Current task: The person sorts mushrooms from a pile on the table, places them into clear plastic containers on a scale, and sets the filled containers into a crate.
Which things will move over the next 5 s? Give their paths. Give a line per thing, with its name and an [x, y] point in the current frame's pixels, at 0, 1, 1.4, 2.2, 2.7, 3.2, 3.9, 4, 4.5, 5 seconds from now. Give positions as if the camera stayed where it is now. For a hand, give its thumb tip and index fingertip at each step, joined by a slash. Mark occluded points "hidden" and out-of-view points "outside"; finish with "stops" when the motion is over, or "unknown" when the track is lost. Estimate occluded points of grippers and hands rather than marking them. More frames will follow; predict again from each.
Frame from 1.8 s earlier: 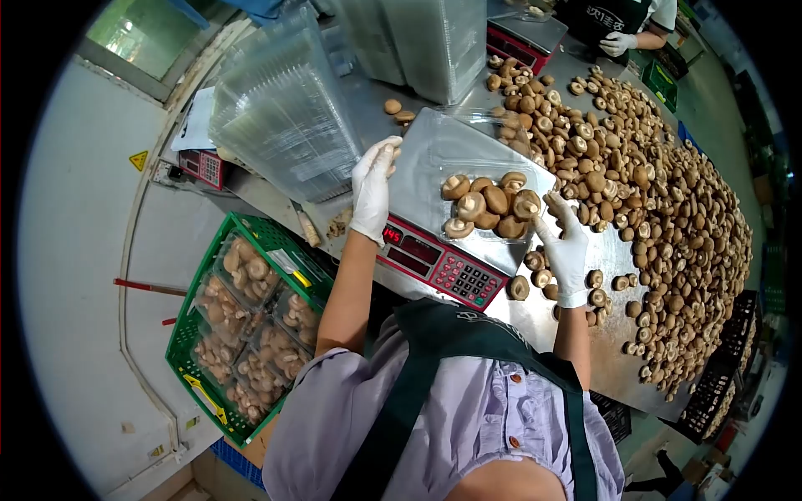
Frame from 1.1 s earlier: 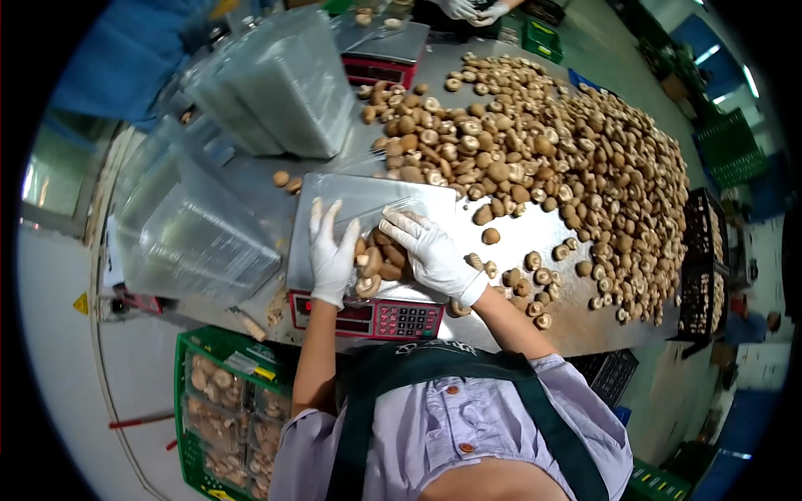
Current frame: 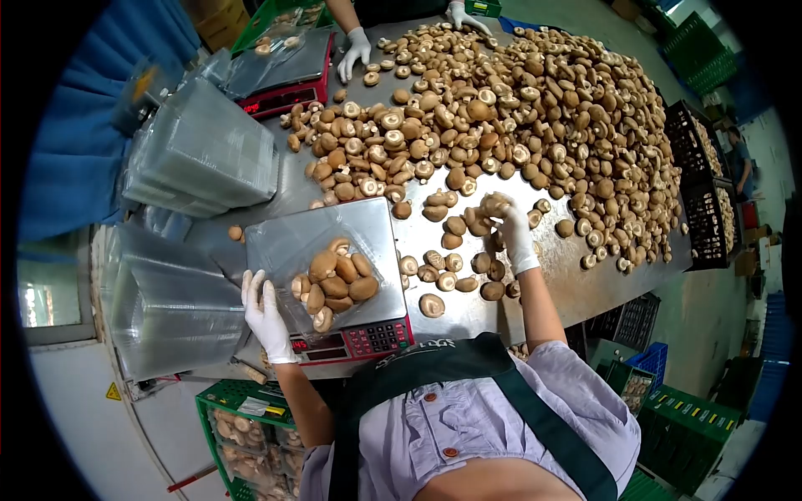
clear plastic clamshell container: [336, 278] [336, 278] [336, 278] [336, 278] [336, 278] [333, 275] [333, 257] [338, 266] [323, 388] [271, 409]
large brown mushroom: [494, 205] [312, 272] [312, 271] [312, 271] [312, 271] [312, 271] hidden hidden hidden hidden
small shiitake mushroom: hidden hidden hidden hidden hidden [412, 237] [391, 295] [383, 312] [352, 386] [329, 438]
left hand: [267, 284]/[263, 272] [264, 297]/[259, 286] [249, 316]/[245, 305] [247, 299]/[248, 288] [229, 267]/[232, 254] [269, 319]/[254, 295] [305, 353]/[297, 348] [300, 376]/[284, 369] [269, 442]/[267, 430] [275, 498]/[256, 481]
right hand: [503, 203]/[494, 194] [317, 291]/[297, 252] [288, 269]/[283, 247] [344, 298]/[324, 268] [418, 219]/[419, 188] [409, 240]/[407, 215] [380, 301]/[379, 296] [371, 308]/[362, 298] [310, 399]/[301, 410] [310, 461]/[303, 455]

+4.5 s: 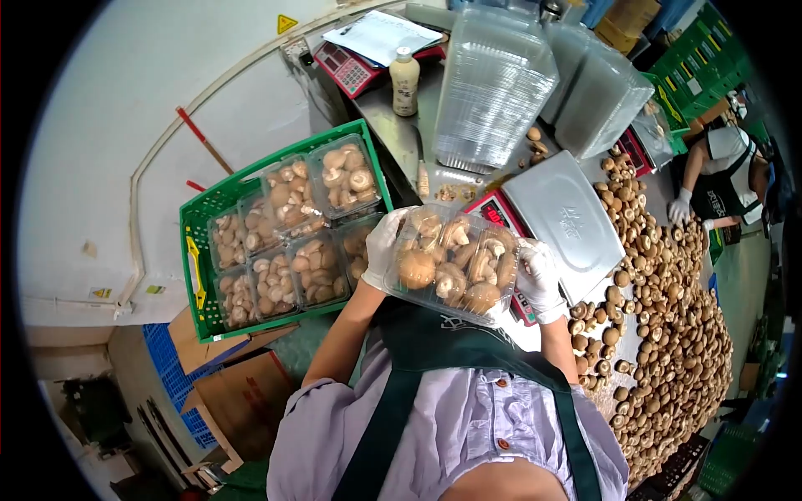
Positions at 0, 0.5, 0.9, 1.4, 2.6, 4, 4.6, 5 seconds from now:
clear plastic clamshell container: [454, 262] [408, 214] [315, 233] [250, 216] hidden hidden hidden hidden
small shiitake mushroom: [524, 291] [443, 289] [376, 286] [425, 293] [491, 312] [582, 379] hidden hidden
left hand: [397, 220]/[412, 215] [330, 246]/[336, 213] [283, 249]/[282, 229] [212, 209]/[222, 212] [491, 65]/[498, 51] [565, 243]/[574, 246] [606, 325]/[614, 319] [617, 303]/[617, 302]
right hand: [516, 257]/[516, 253] [423, 278]/[429, 267] [371, 294]/[372, 286] [421, 289]/[417, 293] [487, 312]/[484, 308] [584, 377]/[581, 373] [625, 345]/[625, 337] [632, 359]/[627, 360]

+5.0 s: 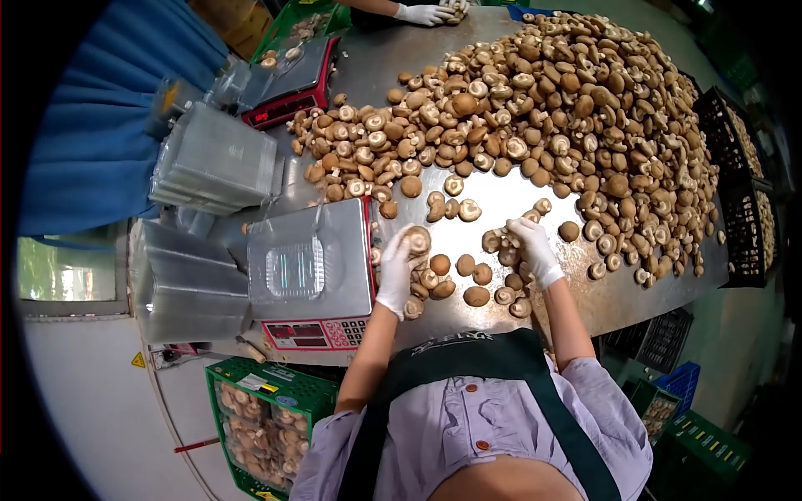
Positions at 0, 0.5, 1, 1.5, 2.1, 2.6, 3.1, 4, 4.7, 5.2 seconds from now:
handful of shiitake mushrooms: [415, 242] [409, 269] [444, 271] [423, 260] [436, 264] [321, 274] [294, 259] stops
left hand: [405, 237]/[414, 227] [389, 253]/[403, 251] [429, 249]/[453, 249] [403, 245]/[424, 247] [410, 251]/[450, 249] [289, 279]/[315, 249] [306, 273]/[289, 261] [445, 297]/[439, 295] [445, 291]/[441, 266] [441, 274]/[451, 266]
right hand: [509, 222]/[508, 231] [437, 217]/[442, 213] [457, 247]/[453, 245] [415, 195]/[419, 178] [433, 271]/[430, 235] [499, 266]/[494, 249] [465, 277]/[464, 264] [494, 289]/[495, 268] [529, 274]/[540, 250] [538, 215]/[553, 196]

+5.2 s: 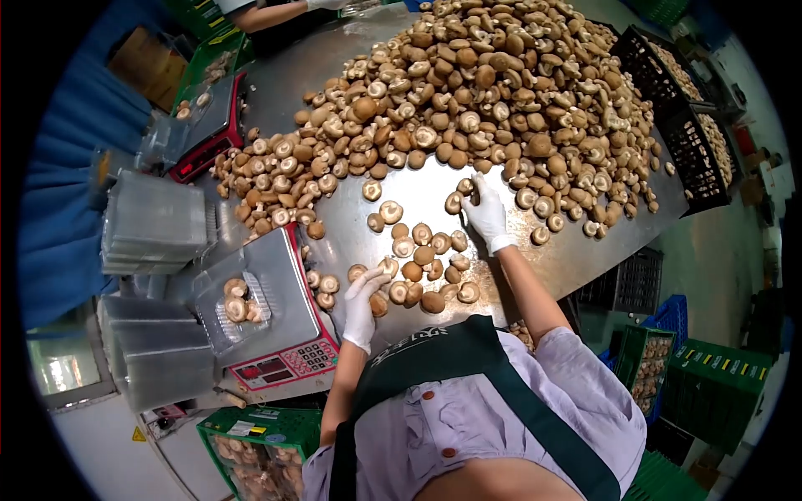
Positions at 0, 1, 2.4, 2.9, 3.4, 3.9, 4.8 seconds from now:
brown shiitake mushroom: [377, 303] [344, 310] hidden [222, 318] stops
few small shiitake mushrooms: [460, 195] [386, 215] [455, 232] [610, 293] hidden hidden hidden
left hand: [375, 281]/[384, 270] [335, 277]/[335, 260] [224, 302]/[213, 300] [373, 271]/[370, 257] [349, 256]/[329, 242] [352, 235]/[325, 226] [393, 254]/[376, 233]
right hand: [462, 197]/[473, 174] [393, 202]/[378, 202] [451, 236]/[441, 217] [625, 284]/[612, 279] [573, 249]/[572, 242] [434, 205]/[436, 186] [395, 211]/[386, 203]

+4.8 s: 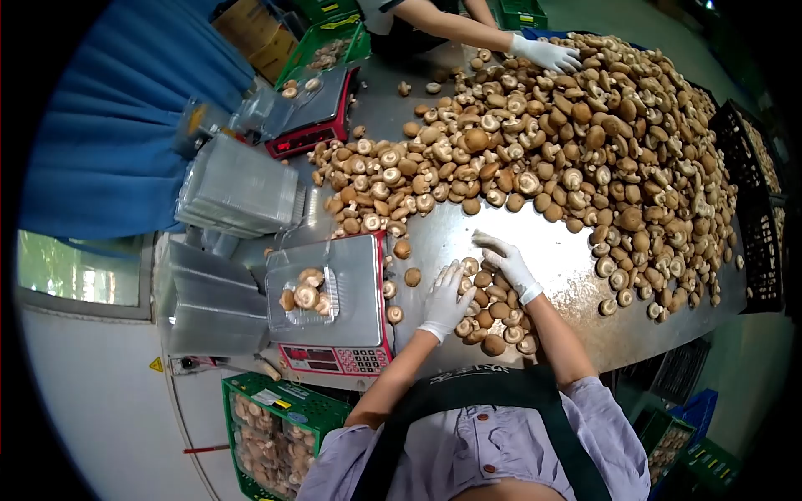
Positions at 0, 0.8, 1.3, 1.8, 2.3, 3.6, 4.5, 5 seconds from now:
small heap of shiitake mushrooms: [491, 309] [481, 308] [490, 310] [503, 319] [495, 318] [496, 313] [539, 369] [580, 401]
left hand: [471, 289]/[461, 264] [421, 239]/[404, 232] [463, 263]/[452, 253] [483, 281]/[474, 261] [465, 275]/[465, 270] [464, 280]/[460, 264] [519, 373]/[529, 342] [582, 401]/[595, 381]
right hand: [485, 250]/[477, 239] [447, 227]/[444, 207] [475, 260]/[468, 260] [476, 269]/[473, 249] [460, 264]/[462, 237] [477, 269]/[470, 259] [542, 347]/[535, 334] [609, 400]/[606, 395]

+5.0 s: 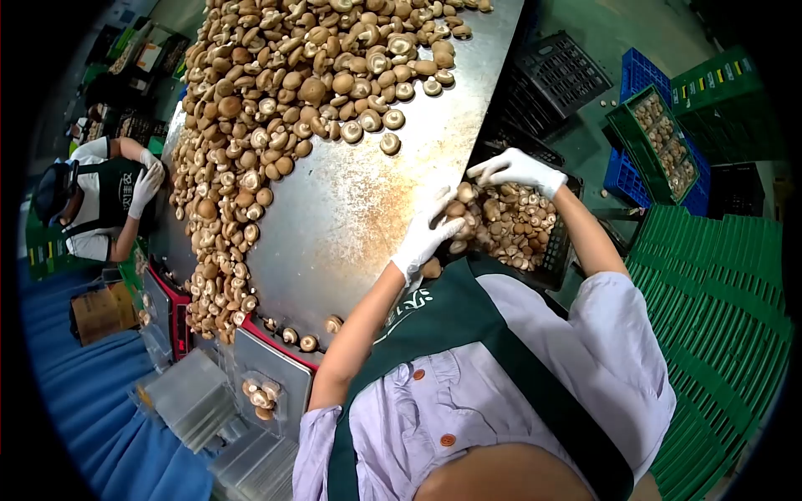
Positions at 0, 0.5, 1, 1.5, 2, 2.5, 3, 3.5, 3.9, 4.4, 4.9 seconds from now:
pair of shiitake mushrooms: hidden [375, 296] [389, 280] hidden hidden hidden hidden hidden hidden hidden hidden
large bunch of shiitake mushrooms: hidden hidden hidden hidden hidden [205, 50] [218, 73] [208, 139] [208, 202] [230, 236] [253, 253]
left hand: [456, 221]/[450, 194] [335, 314]/[308, 314] [400, 290]/[379, 272] [448, 228]/[442, 210] [401, 224]/[380, 204] [235, 106]/[210, 97] [211, 43]/[201, 30] [204, 107]/[205, 93] [205, 193]/[197, 175] [234, 240]/[208, 224] [254, 272]/[226, 261]
right hand: [491, 183]/[484, 184] [434, 212]/[427, 203] [394, 279]/[381, 270] [488, 190]/[476, 173] [315, 45]/[312, 41] outside [231, 28]/[237, 12] [221, 96]/[218, 83] [205, 179]/[196, 165] [234, 228]/[213, 215] [250, 215]/[233, 200]

